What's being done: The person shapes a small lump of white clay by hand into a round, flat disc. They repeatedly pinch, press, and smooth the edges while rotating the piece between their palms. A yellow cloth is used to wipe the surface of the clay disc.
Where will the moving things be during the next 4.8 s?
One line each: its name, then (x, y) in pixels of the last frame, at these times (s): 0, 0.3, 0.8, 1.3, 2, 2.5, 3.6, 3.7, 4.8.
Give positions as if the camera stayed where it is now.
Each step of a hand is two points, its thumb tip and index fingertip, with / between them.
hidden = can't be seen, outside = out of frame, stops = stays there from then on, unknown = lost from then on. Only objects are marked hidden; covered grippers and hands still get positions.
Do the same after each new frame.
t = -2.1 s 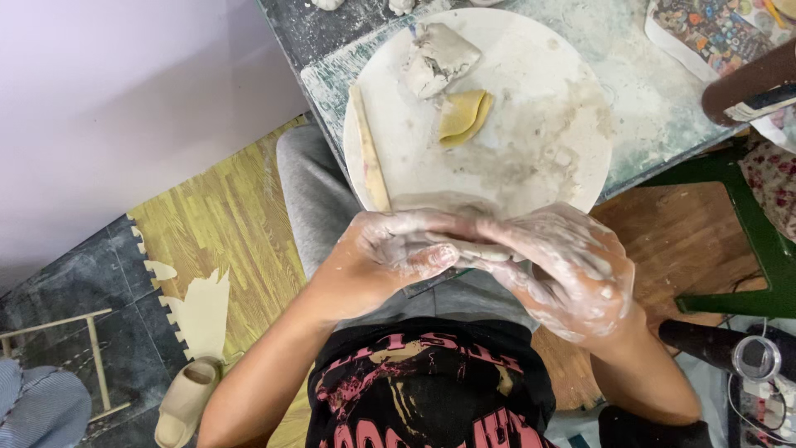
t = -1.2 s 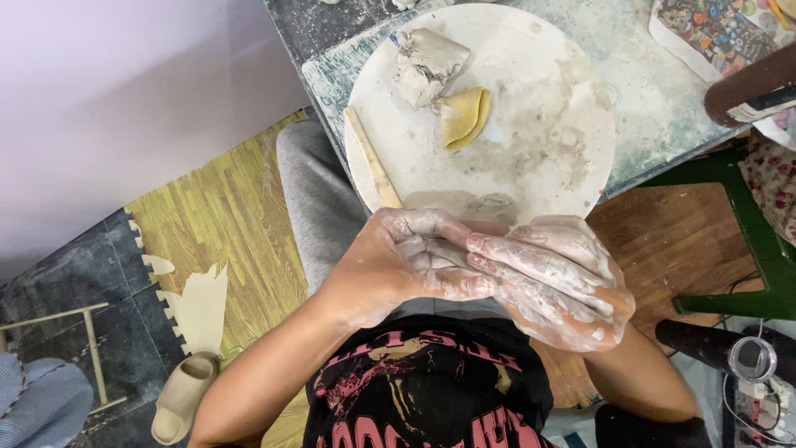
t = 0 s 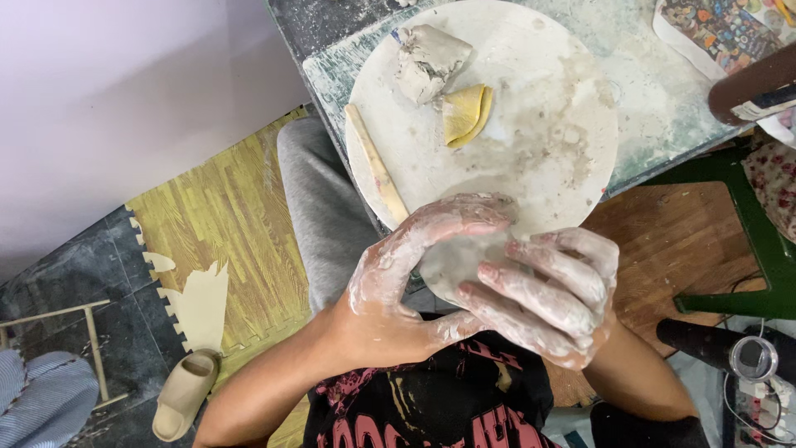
white clay disc: (463, 266) (462, 268) (489, 263) (462, 229) (449, 230) (460, 218) (476, 193) (472, 194) (473, 200)
left hand: (491, 319)/(480, 224) (494, 325)/(481, 230) (458, 310)/(476, 218) (453, 263)/(457, 212) (465, 253)/(459, 208) (427, 235)/(456, 202) (487, 251)/(476, 134) (488, 247)/(476, 128) (508, 249)/(487, 147)
right hand: (457, 305)/(478, 296) (463, 290)/(496, 280) (496, 284)/(505, 278) (504, 266)/(506, 208) (497, 245)/(491, 233) (507, 234)/(505, 221) (522, 214)/(523, 195) (520, 217)/(521, 196) (511, 228)/(519, 216)

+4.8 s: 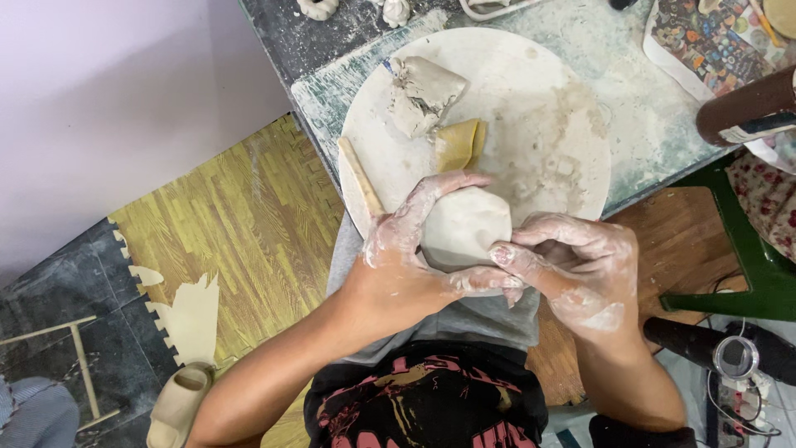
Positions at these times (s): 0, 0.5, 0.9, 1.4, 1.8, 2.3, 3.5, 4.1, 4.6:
white clay disc: (466, 229) (470, 229) (459, 232) (457, 228) (453, 236) (454, 241) (450, 232) (451, 225) (452, 233)
left hand: (502, 283)/(480, 179) (492, 287)/(482, 178) (490, 283)/(476, 191) (476, 293)/(470, 177) (480, 292)/(465, 196) (468, 291)/(471, 228) (439, 279)/(433, 205) (424, 246)/(438, 198) (428, 255)/(437, 204)
right hand: (503, 254)/(511, 242) (512, 254)/(521, 238) (502, 262)/(505, 255) (503, 261)/(501, 219) (494, 280)/(491, 235) (496, 278)/(490, 245) (503, 259)/(520, 210) (446, 312)/(487, 241) (450, 310)/(493, 238)

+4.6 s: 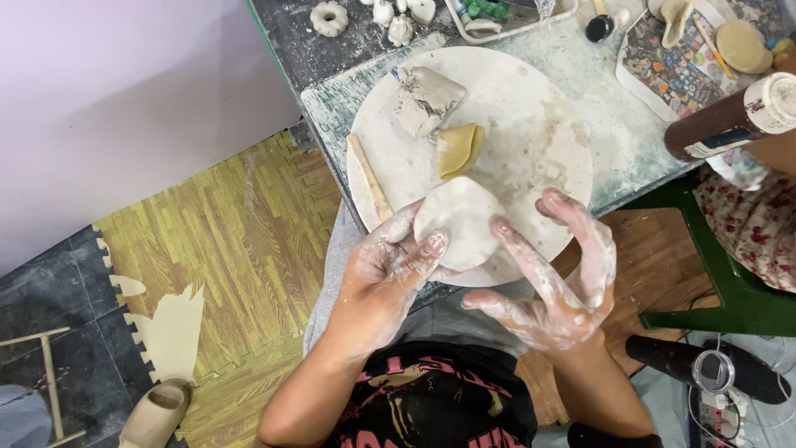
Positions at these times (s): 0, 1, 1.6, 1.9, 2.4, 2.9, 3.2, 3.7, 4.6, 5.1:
white clay disc: (459, 224) (466, 240) (468, 242) (464, 240) (456, 244) (455, 246) (461, 244) (462, 244) (454, 222) (459, 224)
left hand: (437, 244)/(444, 200) (449, 252)/(461, 228) (452, 259)/(448, 233) (450, 251)/(445, 226) (450, 261)/(441, 241) (442, 269)/(433, 249) (447, 278)/(441, 241) (442, 265)/(434, 244) (457, 246)/(438, 196) (449, 249)/(448, 213)
right hand: (456, 296)/(498, 227) (493, 240)/(498, 217) (487, 259)/(496, 245) (485, 256)/(489, 246) (475, 258)/(485, 248) (459, 277)/(468, 238) (468, 264)/(473, 236) (465, 266)/(479, 243) (481, 263)/(491, 198) (460, 267)/(503, 219)

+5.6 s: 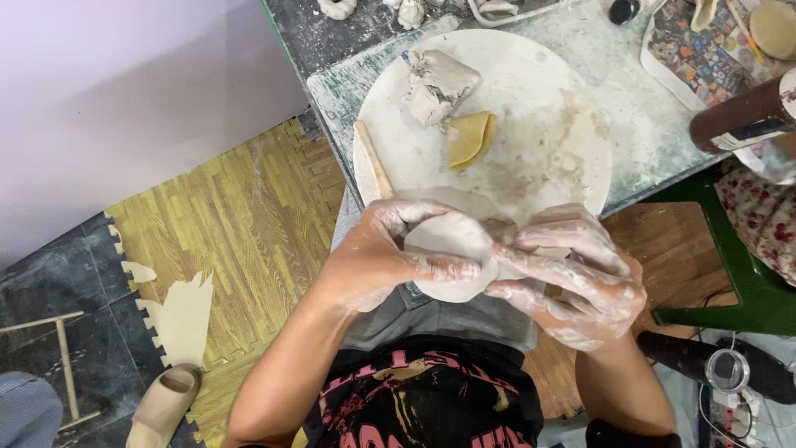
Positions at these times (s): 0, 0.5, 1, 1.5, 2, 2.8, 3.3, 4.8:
white clay disc: (450, 255) (453, 257) (450, 249) (449, 258) (451, 253) (450, 260) (446, 250) (455, 278)
left hand: (463, 282)/(470, 230) (468, 275)/(476, 233) (468, 270)/(474, 228) (460, 256)/(468, 235) (460, 254)/(468, 229) (459, 249)/(475, 218) (451, 238)/(466, 219) (462, 288)/(471, 251)
right hand: (483, 292)/(504, 251) (490, 290)/(511, 258) (476, 287)/(501, 226) (496, 274)/(505, 243) (475, 281)/(502, 233) (500, 256)/(499, 237) (476, 286)/(501, 223) (503, 312)/(499, 249)

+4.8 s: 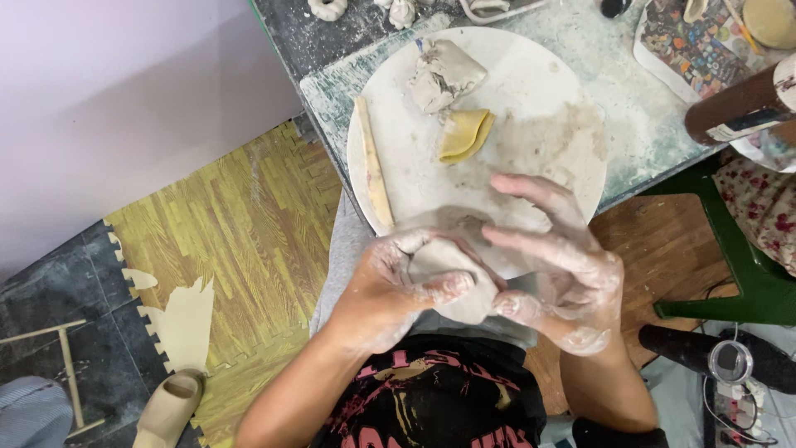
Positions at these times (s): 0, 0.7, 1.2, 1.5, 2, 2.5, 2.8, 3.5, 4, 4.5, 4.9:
white clay disc: (453, 279) (454, 275) (446, 265) (447, 270) (445, 264) (445, 261) (432, 244) (477, 237) (453, 227) (479, 233) (498, 272)
left hand: (461, 288)/(469, 251) (466, 287)/(471, 248) (456, 270)/(463, 234) (470, 278)/(477, 250) (448, 264)/(461, 233) (444, 257)/(454, 237) (447, 256)/(460, 233) (458, 263)/(475, 191) (445, 249)/(438, 198) (463, 259)/(454, 235) (468, 271)/(485, 245)
right hand: (501, 310)/(495, 248) (493, 315)/(491, 261) (474, 292)/(483, 243) (475, 283)/(491, 252) (471, 278)/(488, 240) (469, 271)/(484, 234) (464, 255)/(479, 223) (503, 219)/(512, 176) (522, 255)/(512, 214) (495, 259)/(496, 238) (504, 260)/(516, 242)

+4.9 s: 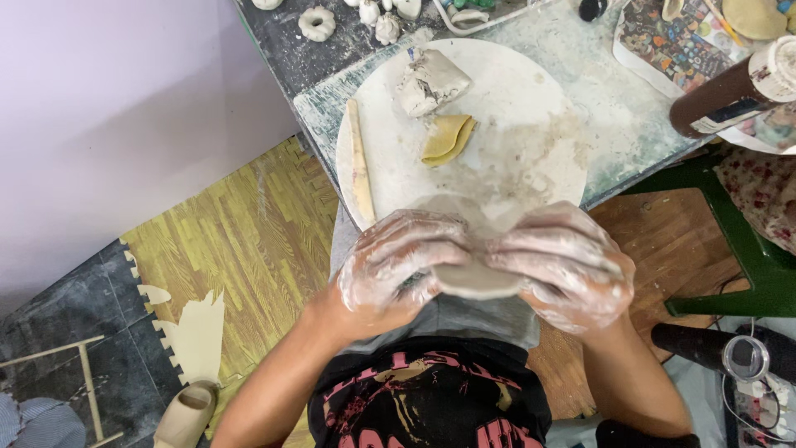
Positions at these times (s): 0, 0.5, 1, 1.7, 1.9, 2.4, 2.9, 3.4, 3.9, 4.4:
white clay disc: (478, 276) (477, 299) (473, 302) (489, 292) (486, 293) (502, 166) (503, 91) (495, 85) (497, 83) (508, 86)
left hand: (449, 276)/(461, 251) (449, 303)/(467, 284) (443, 300)/(464, 292) (452, 306)/(458, 286) (450, 301)/(454, 283) (467, 218)/(466, 174) (478, 164)/(505, 110) (463, 158)/(495, 105) (466, 157)/(501, 91) (461, 159)/(482, 117)
right hand: (486, 264)/(493, 247) (497, 294)/(495, 278) (484, 324)/(496, 297) (511, 311)/(524, 285) (500, 322)/(520, 284) (551, 180)/(560, 162) (520, 177)/(519, 98) (525, 184)/(501, 107) (521, 188)/(503, 85) (520, 183)/(507, 88)

